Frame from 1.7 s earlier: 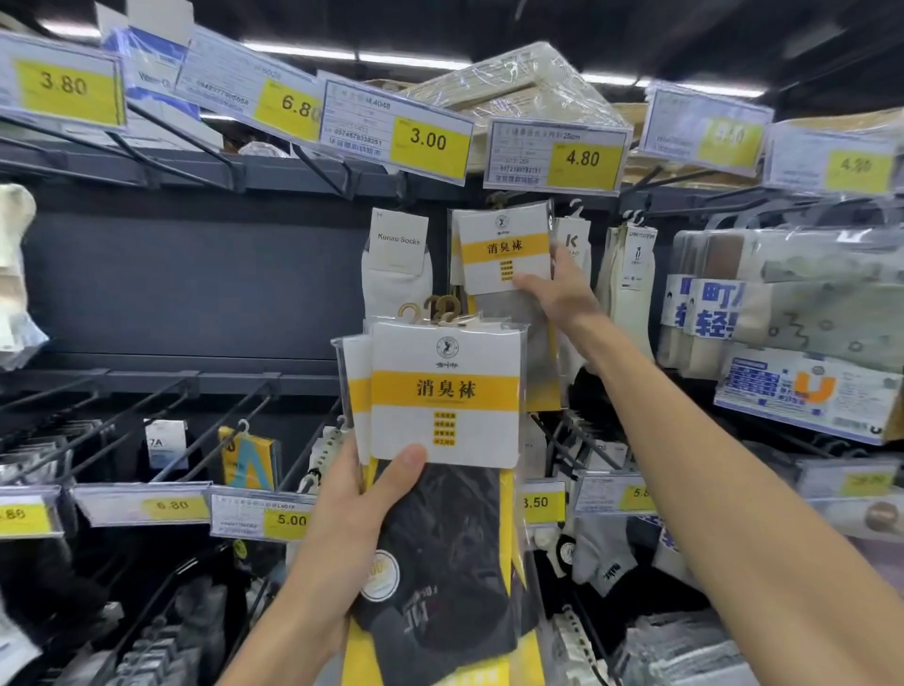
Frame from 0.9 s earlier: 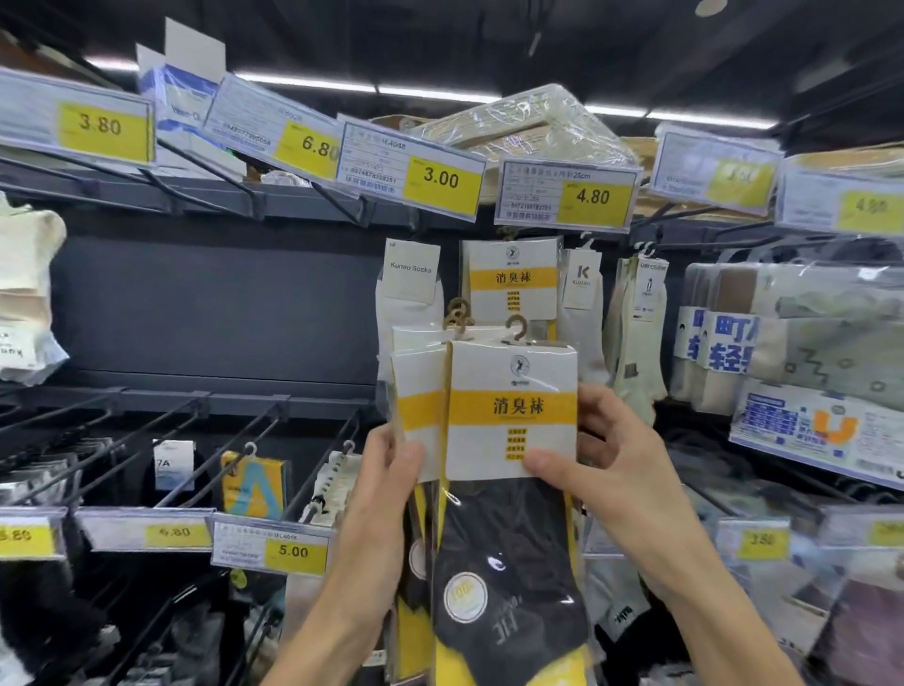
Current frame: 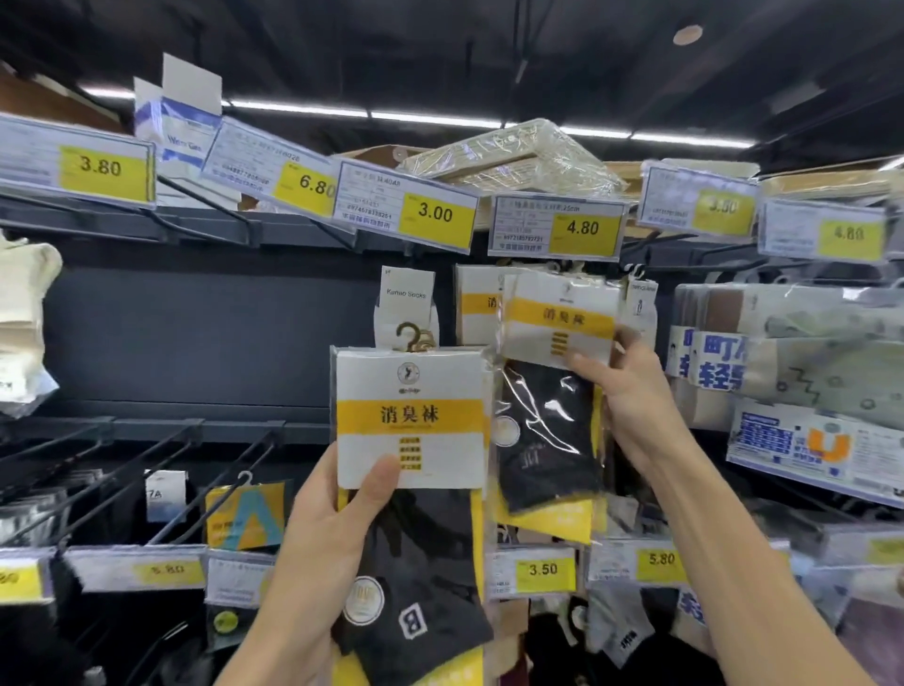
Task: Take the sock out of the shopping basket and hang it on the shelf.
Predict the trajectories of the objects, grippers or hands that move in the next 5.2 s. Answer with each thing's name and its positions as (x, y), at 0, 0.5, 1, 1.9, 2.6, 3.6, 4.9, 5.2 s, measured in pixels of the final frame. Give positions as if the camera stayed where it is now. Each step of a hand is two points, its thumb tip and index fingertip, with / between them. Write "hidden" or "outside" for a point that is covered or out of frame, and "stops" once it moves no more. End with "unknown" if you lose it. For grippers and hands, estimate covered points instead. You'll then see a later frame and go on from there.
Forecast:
bunch of yellow-and-white sock packs: (414, 516) (428, 534) (446, 534) (478, 522) (408, 488) (447, 508) (526, 508) hidden
left hand: (391, 454)/(395, 425) (407, 467)/(415, 437) (423, 483)/(425, 453) (424, 463)/(424, 430) (374, 460)/(387, 428) (426, 464)/(442, 436) outside outside
right hand: (563, 357)/(582, 325) (525, 335)/(541, 308) (520, 337)/(537, 300) (521, 485)/(527, 406) (574, 348)/(580, 316) (551, 368)/(555, 333) outside outside

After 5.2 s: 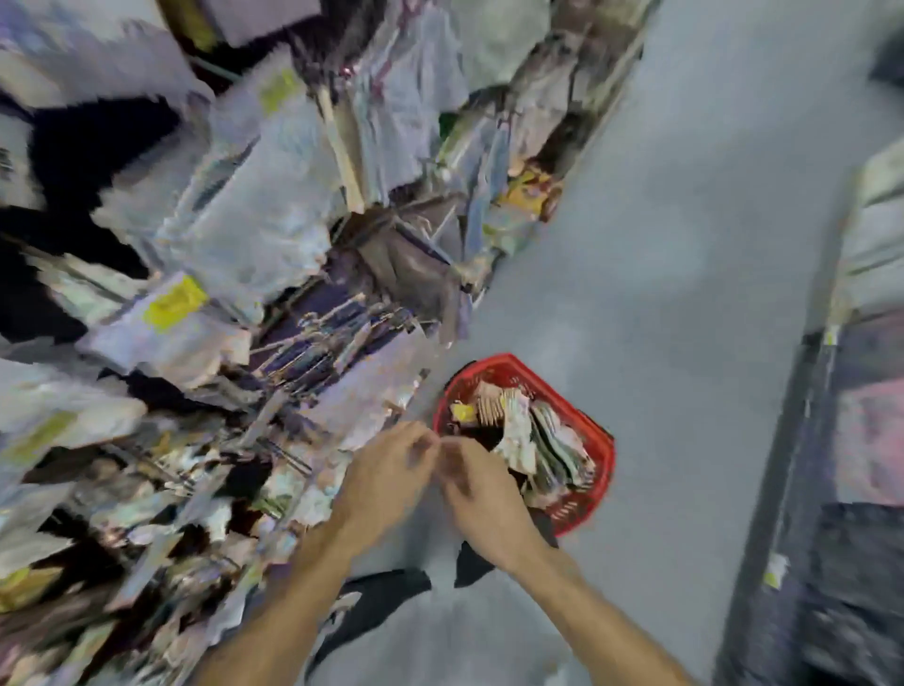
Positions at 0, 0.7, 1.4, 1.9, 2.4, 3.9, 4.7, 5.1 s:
bunch of black socks with yellow labels: (480, 420) (480, 420) (497, 425) (481, 405) (414, 411) (284, 531) (268, 540) (278, 535)
bunch of white Hello Kitty socks: (517, 431) (517, 431) (528, 435) (516, 411) (438, 404) (313, 504) (304, 525) (311, 519)
left hand: (426, 441)/(430, 444) (480, 434)/(466, 431) (508, 414)/(469, 402) (489, 397)/(460, 388) (430, 394)/(393, 385) (276, 505)/(277, 495) (285, 510)/(267, 506) (294, 505)/(278, 500)
right hand: (448, 478)/(432, 449) (509, 431)/(523, 416) (526, 425)/(527, 414) (519, 403)/(512, 383) (431, 405)/(430, 376) (291, 490)/(292, 473) (278, 420)/(273, 399) unknown

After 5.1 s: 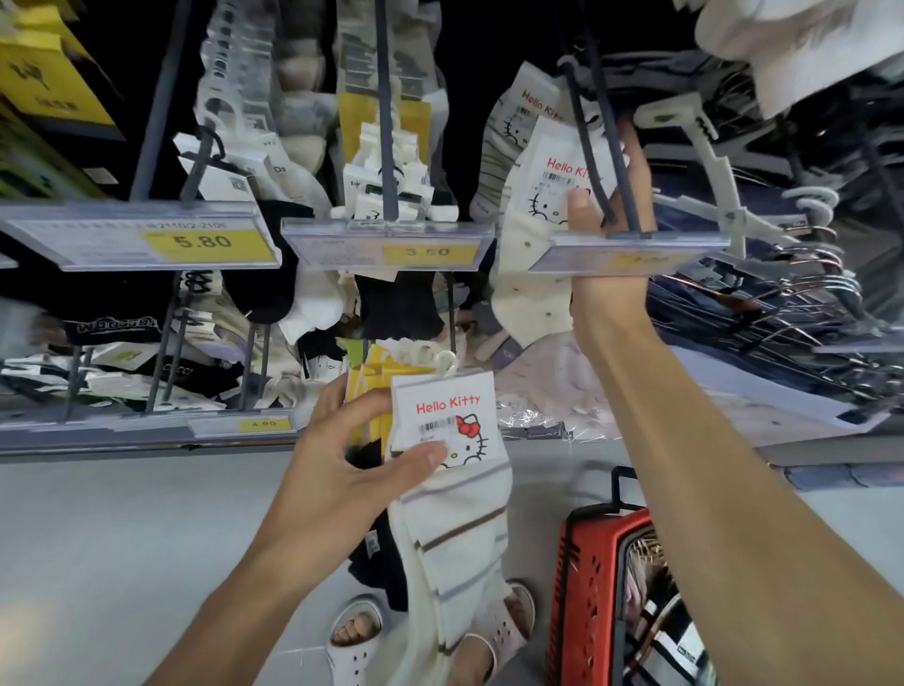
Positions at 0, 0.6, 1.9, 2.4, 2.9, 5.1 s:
bunch of black socks with yellow labels: (374, 460) (398, 458) (441, 503) (352, 491) (192, 519) outside
bunch of white Hello Kitty socks: (449, 509) (473, 492) hidden (511, 204) (511, 204) hidden
left hand: (453, 450)/(439, 406) (467, 433)/(461, 388) (447, 472)/(435, 443) (352, 471)/(307, 380) (229, 506)/(81, 401) outside

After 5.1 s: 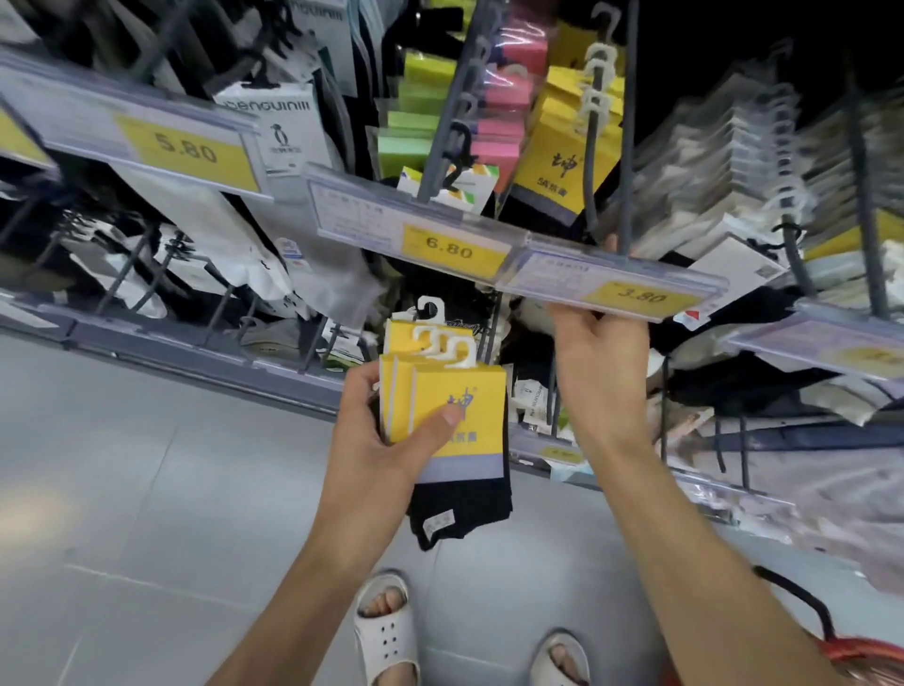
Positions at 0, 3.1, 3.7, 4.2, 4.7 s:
bunch of black socks with yellow labels: (449, 436) (478, 426) (577, 243) (558, 174) (558, 174)
left hand: (458, 415)/(421, 372) (472, 375)/(471, 407) (492, 406)/(484, 391) (509, 419)/(517, 406) outside
right hand: (549, 291)/(549, 273) (478, 407)/(495, 363) (587, 255)/(600, 226) (578, 302)/(615, 263) outside

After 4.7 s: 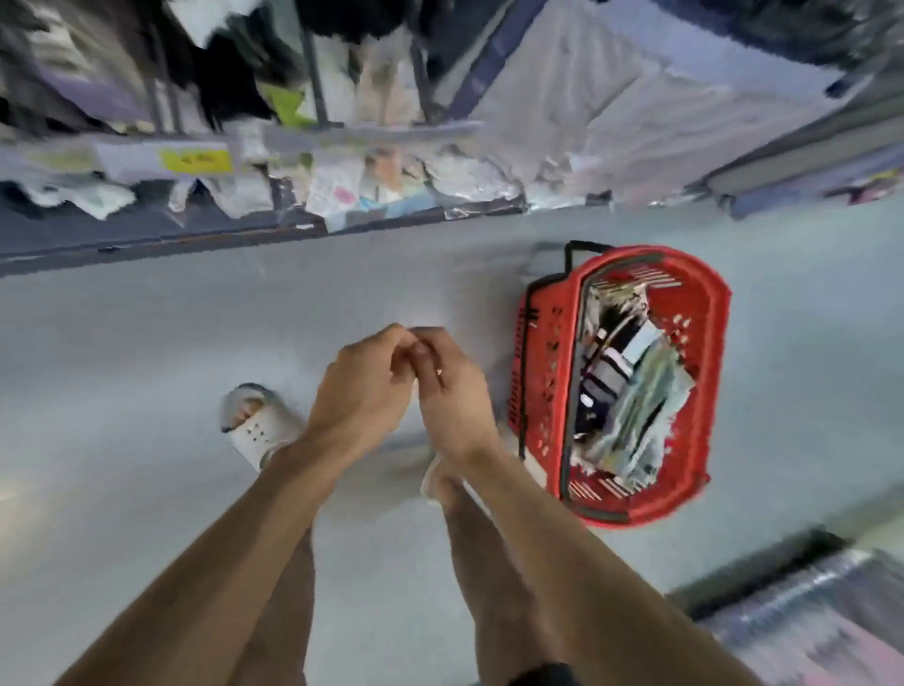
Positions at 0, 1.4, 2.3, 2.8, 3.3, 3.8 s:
bunch of assorted gray, white and teal socks: (643, 410) (739, 409) (757, 413) outside hidden hidden
left hand: (401, 360)/(422, 352) (670, 398)/(631, 373) (690, 403)/(647, 376) outside/(883, 344) unknown
right hand: (419, 345)/(399, 342) (670, 411)/(671, 424) (683, 405)/(696, 414) outside unknown

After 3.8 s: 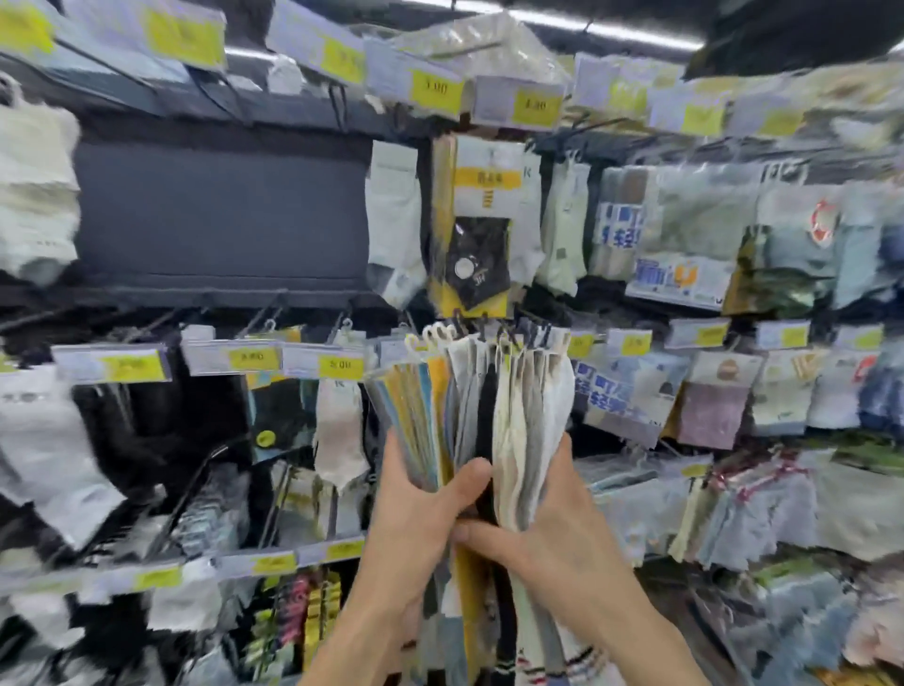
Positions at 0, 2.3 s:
bunch of assorted gray, white and teal socks: (480, 481) (225, 658)
left hand: (488, 480)/(403, 398) (192, 598)/(237, 595)
right hand: (452, 536)/(509, 417) (252, 675)/(265, 622)

